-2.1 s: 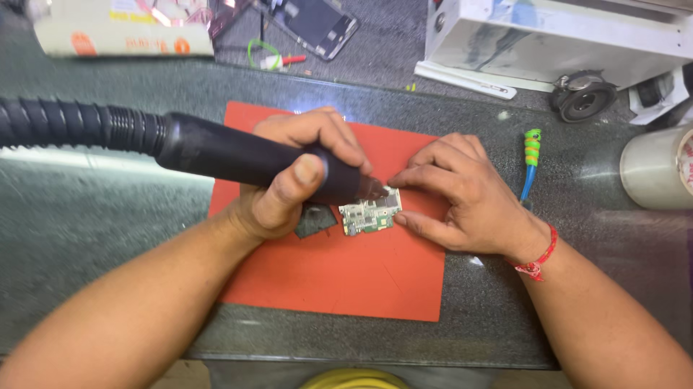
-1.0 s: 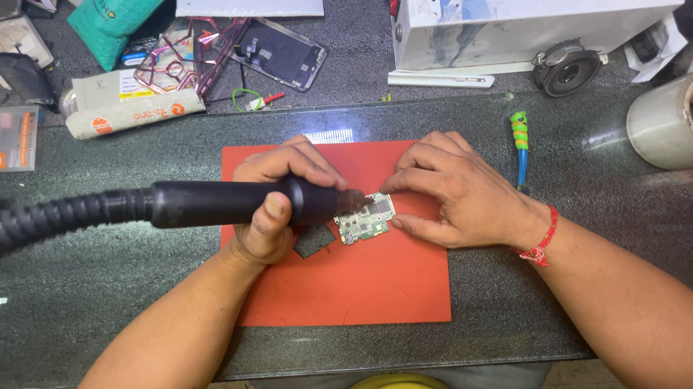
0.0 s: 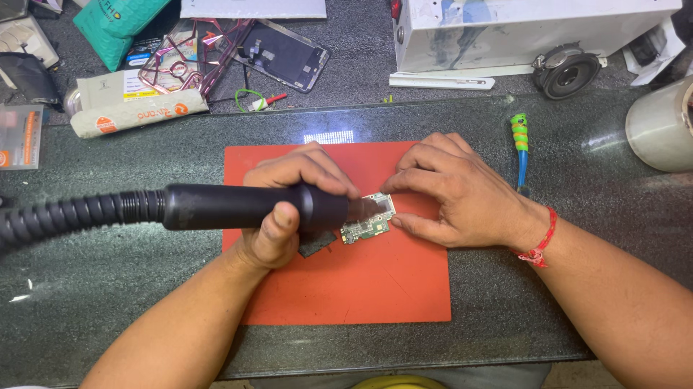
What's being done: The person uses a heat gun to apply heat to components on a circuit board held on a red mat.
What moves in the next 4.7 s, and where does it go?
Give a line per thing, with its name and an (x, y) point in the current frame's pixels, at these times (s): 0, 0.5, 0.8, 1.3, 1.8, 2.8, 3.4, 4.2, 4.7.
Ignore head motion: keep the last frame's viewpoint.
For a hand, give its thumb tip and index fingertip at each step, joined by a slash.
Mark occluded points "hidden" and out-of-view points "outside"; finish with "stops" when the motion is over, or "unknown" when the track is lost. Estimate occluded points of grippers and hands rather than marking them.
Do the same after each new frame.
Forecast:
left hand: (289, 217)/(336, 196) (289, 220)/(338, 198) (282, 213)/(333, 194) (289, 220)/(336, 196) (286, 221)/(336, 199) (292, 219)/(335, 200) (285, 221)/(336, 199) (276, 212)/(335, 197) (284, 214)/(334, 197)

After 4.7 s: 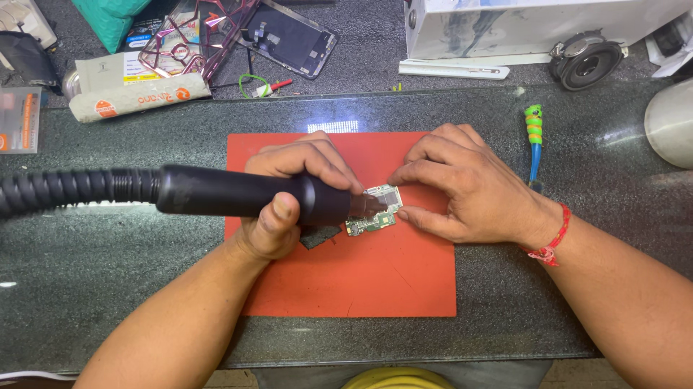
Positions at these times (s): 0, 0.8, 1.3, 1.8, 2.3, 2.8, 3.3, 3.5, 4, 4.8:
black heat gun with hose: (258, 196) (261, 199) (258, 192) (276, 158) (246, 164) (247, 173) (249, 179) (249, 179) (248, 172) (256, 182)
left hand: (290, 207)/(340, 189) (291, 216)/(343, 198) (281, 201)/(339, 195) (301, 157)/(354, 172) (268, 161)/(325, 177) (266, 169)/(331, 180) (271, 180)/(333, 188) (269, 176)/(333, 185) (276, 171)/(335, 177) (285, 187)/(338, 183)
right hand: (404, 216)/(398, 183) (405, 218)/(400, 186) (406, 218)/(401, 185) outside/(383, 371) outside/(403, 380) outside outside/(418, 371) (398, 370)/(414, 340) (388, 241)/(378, 181) (391, 233)/(386, 182)

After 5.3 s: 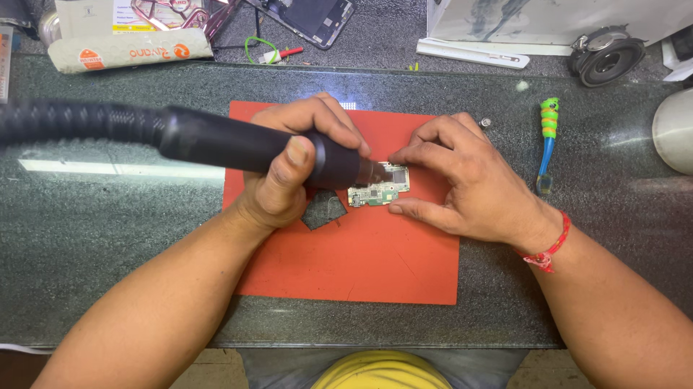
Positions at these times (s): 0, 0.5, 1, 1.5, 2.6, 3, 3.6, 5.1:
black heat gun with hose: (269, 150) (255, 153) (257, 154) (259, 155) (263, 155) (257, 154) (264, 154) (272, 152)

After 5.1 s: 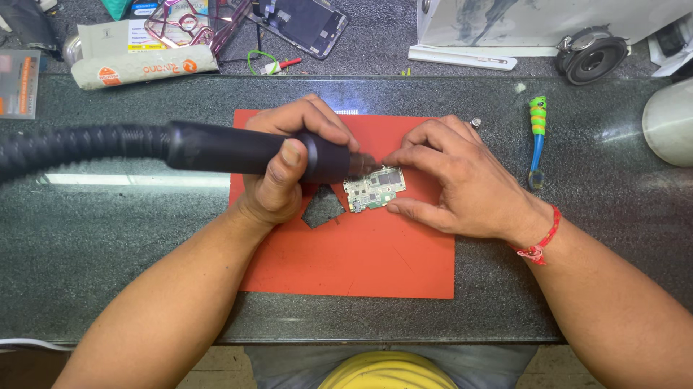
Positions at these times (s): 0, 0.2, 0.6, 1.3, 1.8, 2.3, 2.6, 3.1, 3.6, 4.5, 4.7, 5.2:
left hand: (296, 150)/(344, 143) (289, 158)/(341, 151) (299, 158)/(346, 154) (296, 155)/(343, 144) (288, 153)/(340, 146) (293, 158)/(341, 149) (290, 155)/(342, 145) (290, 154)/(340, 143) (296, 157)/(342, 147) (299, 167)/(341, 160) (298, 156)/(341, 147) (296, 158)/(342, 148)
right hand: (394, 210)/(390, 164) (397, 210)/(392, 160) (407, 196)/(393, 160) (404, 194)/(394, 162) stops

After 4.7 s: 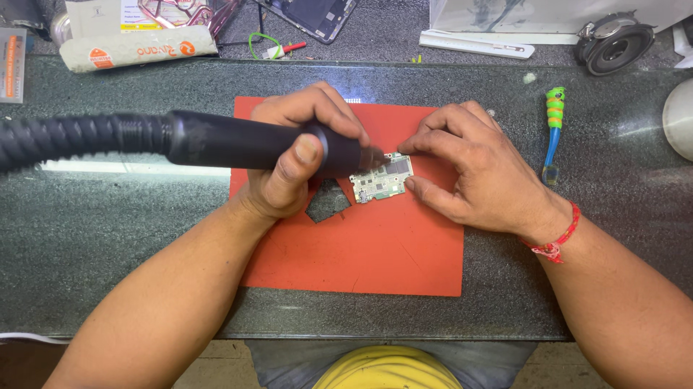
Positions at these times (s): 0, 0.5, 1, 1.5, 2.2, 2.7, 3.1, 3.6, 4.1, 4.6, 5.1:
left hand: (311, 150)/(352, 139) (309, 151)/(353, 140) (310, 153)/(354, 141) (313, 159)/(355, 149) (310, 156)/(359, 152) (318, 168)/(358, 154) (306, 147)/(350, 137) (305, 145)/(353, 134) (306, 147)/(355, 138) (307, 148)/(357, 144) (314, 150)/(358, 158)
right hand: (414, 185)/(407, 152) (414, 185)/(408, 150) (414, 193)/(412, 157) (407, 216)/(404, 167) (407, 216)/(402, 166) (404, 210)/(405, 159) (403, 204)/(404, 153) stops

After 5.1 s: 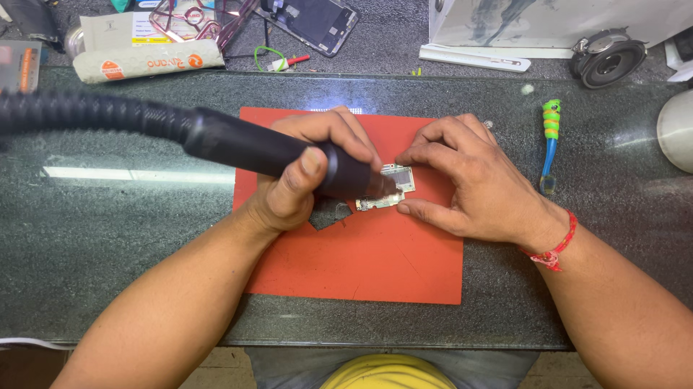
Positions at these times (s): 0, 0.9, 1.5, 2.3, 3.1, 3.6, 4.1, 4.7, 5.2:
black heat gun with hose: (284, 156) (276, 153) (282, 157) (283, 156) (284, 156) (274, 153) (268, 153) (277, 158) (278, 162)
left hand: (318, 161)/(360, 168) (311, 154)/(357, 148) (309, 154)/(356, 160) (313, 158)/(357, 162) (317, 161)/(362, 156) (306, 156)/(354, 157) (302, 153)/(351, 152) (315, 164)/(354, 164) (316, 172)/(357, 164)

